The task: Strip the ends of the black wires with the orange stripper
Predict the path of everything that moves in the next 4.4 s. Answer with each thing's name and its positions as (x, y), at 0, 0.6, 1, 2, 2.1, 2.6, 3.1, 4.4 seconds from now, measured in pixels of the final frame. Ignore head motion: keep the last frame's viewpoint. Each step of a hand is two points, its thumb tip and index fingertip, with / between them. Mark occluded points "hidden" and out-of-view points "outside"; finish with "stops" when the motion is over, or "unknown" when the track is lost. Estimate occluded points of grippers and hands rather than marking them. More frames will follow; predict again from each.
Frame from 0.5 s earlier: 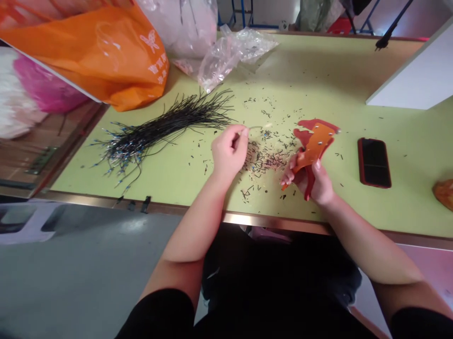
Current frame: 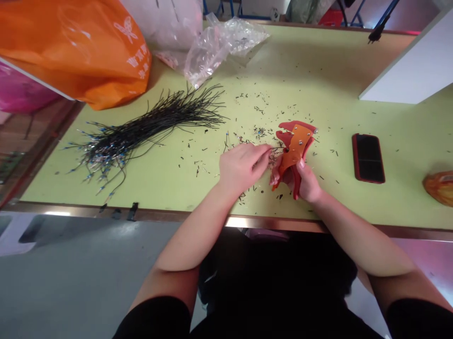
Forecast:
thin black wire with blue tip: (258, 152) (266, 156) (266, 157) (268, 156) (268, 158) (268, 160) (268, 159) (253, 138)
left hand: (266, 150)/(268, 150) (276, 161)/(280, 157) (276, 162)/(281, 161) (276, 161)/(279, 160) (276, 161)/(279, 160) (277, 162)/(281, 162) (274, 160)/(281, 162) (255, 145)/(267, 148)
right hand: (298, 158)/(277, 170) (306, 156)/(286, 179) (305, 157)/(284, 178) (300, 158)/(286, 175) (301, 158)/(287, 176) (302, 161)/(288, 178) (317, 154)/(277, 174) (296, 159)/(274, 165)

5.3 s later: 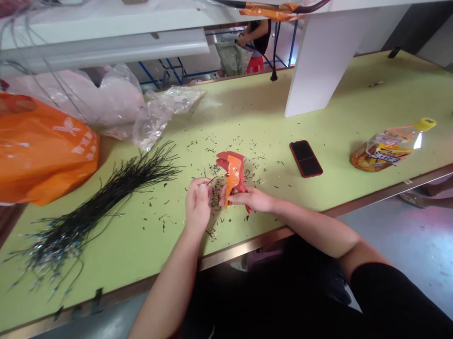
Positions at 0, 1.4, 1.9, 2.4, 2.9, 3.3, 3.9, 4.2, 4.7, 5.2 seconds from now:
orange and red wire stripper: (234, 175) (234, 175) (230, 174) (235, 173) (234, 175) (236, 171) (232, 184) stops
thin black wire with blue tip: (206, 185) (212, 188) (208, 187) (216, 189) (217, 191) (218, 192) (201, 186) stops
left hand: (206, 185)/(211, 185) (215, 187)/(219, 187) (209, 185)/(214, 185) (219, 190)/(223, 188) (221, 190)/(224, 189) (222, 191)/(225, 190) (201, 185)/(211, 185) (197, 185)/(208, 186) (200, 185)/(208, 186) (201, 184)/(211, 188)
right hand: (224, 200)/(221, 203) (230, 187)/(229, 201) (233, 186)/(225, 200) (234, 181)/(231, 198) (234, 180)/(236, 201) (237, 177)/(238, 198) (243, 182)/(237, 213) (240, 184)/(237, 212) (241, 186)/(235, 212) (238, 189)/(236, 213)

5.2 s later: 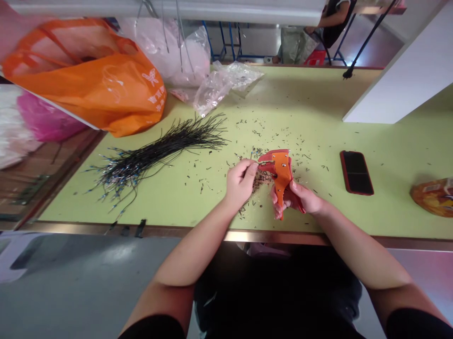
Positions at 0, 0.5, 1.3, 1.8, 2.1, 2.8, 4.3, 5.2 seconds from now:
orange and red wire stripper: (282, 174) (278, 174) (284, 180) (282, 177) (322, 158) (288, 170) (283, 174) (344, 164)
thin black wire with blue tip: (253, 164) (252, 163) (252, 167) (250, 162) (240, 151) (249, 158) (252, 163) hidden
left hand: (257, 164)/(258, 171) (255, 160)/(255, 170) (256, 163)/(259, 171) (247, 156)/(250, 164) (235, 148)/(239, 155) (247, 158)/(250, 162) (254, 163)/(256, 167) unknown
right hand: (292, 181)/(277, 203) (280, 183)/(276, 202) (286, 202)/(276, 210) (301, 197)/(275, 204) (332, 163)/(302, 178) (307, 176)/(276, 194) (290, 184)/(275, 202) (319, 177)/(299, 187)

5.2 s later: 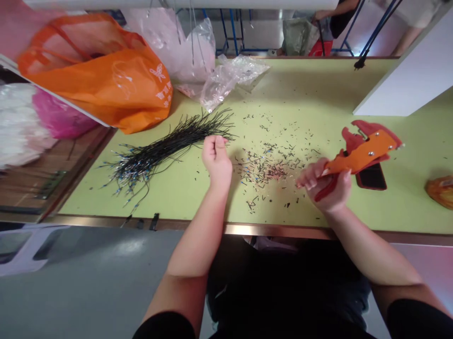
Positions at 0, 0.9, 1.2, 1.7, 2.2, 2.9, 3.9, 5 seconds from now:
orange and red wire stripper: (361, 155) (294, 159) (295, 160) (297, 161) (309, 152) (288, 168) (295, 165) (290, 168)
thin black wire with blue tip: hidden (268, 165) (269, 165) (272, 167) (264, 153) (260, 151) (261, 151) (261, 156)
right hand: (334, 169)/(312, 180) (300, 169)/(280, 181) (301, 169)/(282, 183) (297, 170)/(286, 187) (306, 163)/(287, 173) (291, 173)/(282, 156) (284, 175)/(295, 187) (293, 172)/(281, 186)

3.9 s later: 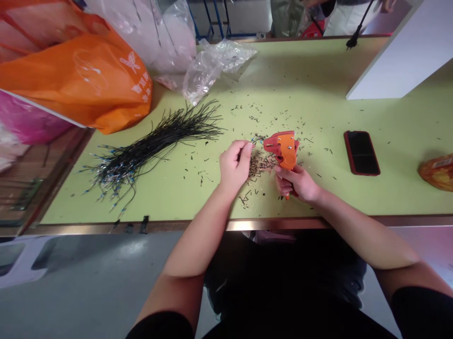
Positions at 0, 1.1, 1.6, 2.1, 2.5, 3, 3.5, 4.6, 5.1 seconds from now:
orange and red wire stripper: (286, 156) (281, 159) (283, 158) (283, 159) (281, 157) (279, 157) (281, 157) (285, 160) (309, 142)
thin black wire with blue tip: (250, 143) (250, 149) (252, 150) (252, 149) (253, 148) (252, 146) (252, 147) (251, 146) (241, 137)
left hand: (250, 144)/(253, 148) (250, 149)/(255, 151) (253, 152)/(256, 150) (253, 150)/(255, 152) (253, 150)/(255, 152) (250, 150)/(254, 151) (249, 152)/(254, 152) (244, 149)/(254, 148) (237, 138)/(242, 140)
right hand: (274, 167)/(287, 179) (283, 164)/(273, 179) (276, 164)/(280, 180) (278, 162)/(279, 180) (284, 154)/(277, 179) (286, 153)/(271, 175) (281, 154)/(278, 179) (295, 171)/(274, 180) (316, 147)/(292, 160)

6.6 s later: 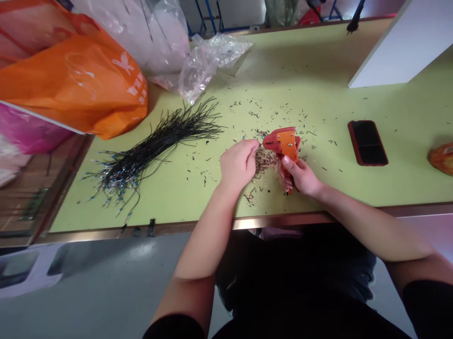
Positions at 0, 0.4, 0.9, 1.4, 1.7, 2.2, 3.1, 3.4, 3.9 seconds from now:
orange and red wire stripper: (287, 153) (285, 156) (310, 136) (289, 144) (288, 145) (291, 145) (299, 141) (291, 151) (283, 156)
thin black wire with blue tip: (255, 143) (251, 142) (246, 136) (263, 148) (261, 151) (263, 153) (265, 150) (257, 143) (254, 147)
left hand: (251, 147)/(257, 150) (248, 142)/(257, 145) (241, 135)/(246, 135) (262, 150)/(268, 150) (266, 153)/(271, 154) (270, 156)/(275, 157) (267, 152)/(271, 153) (257, 144)/(260, 147) (255, 146)/(257, 150)
right hand: (284, 157)/(285, 178) (295, 165)/(276, 178) (317, 144)/(293, 155) (296, 150)/(274, 164) (295, 149)/(273, 164) (294, 151)/(278, 163) (301, 145)/(285, 163) (305, 148)/(279, 172) (289, 157)/(278, 179)

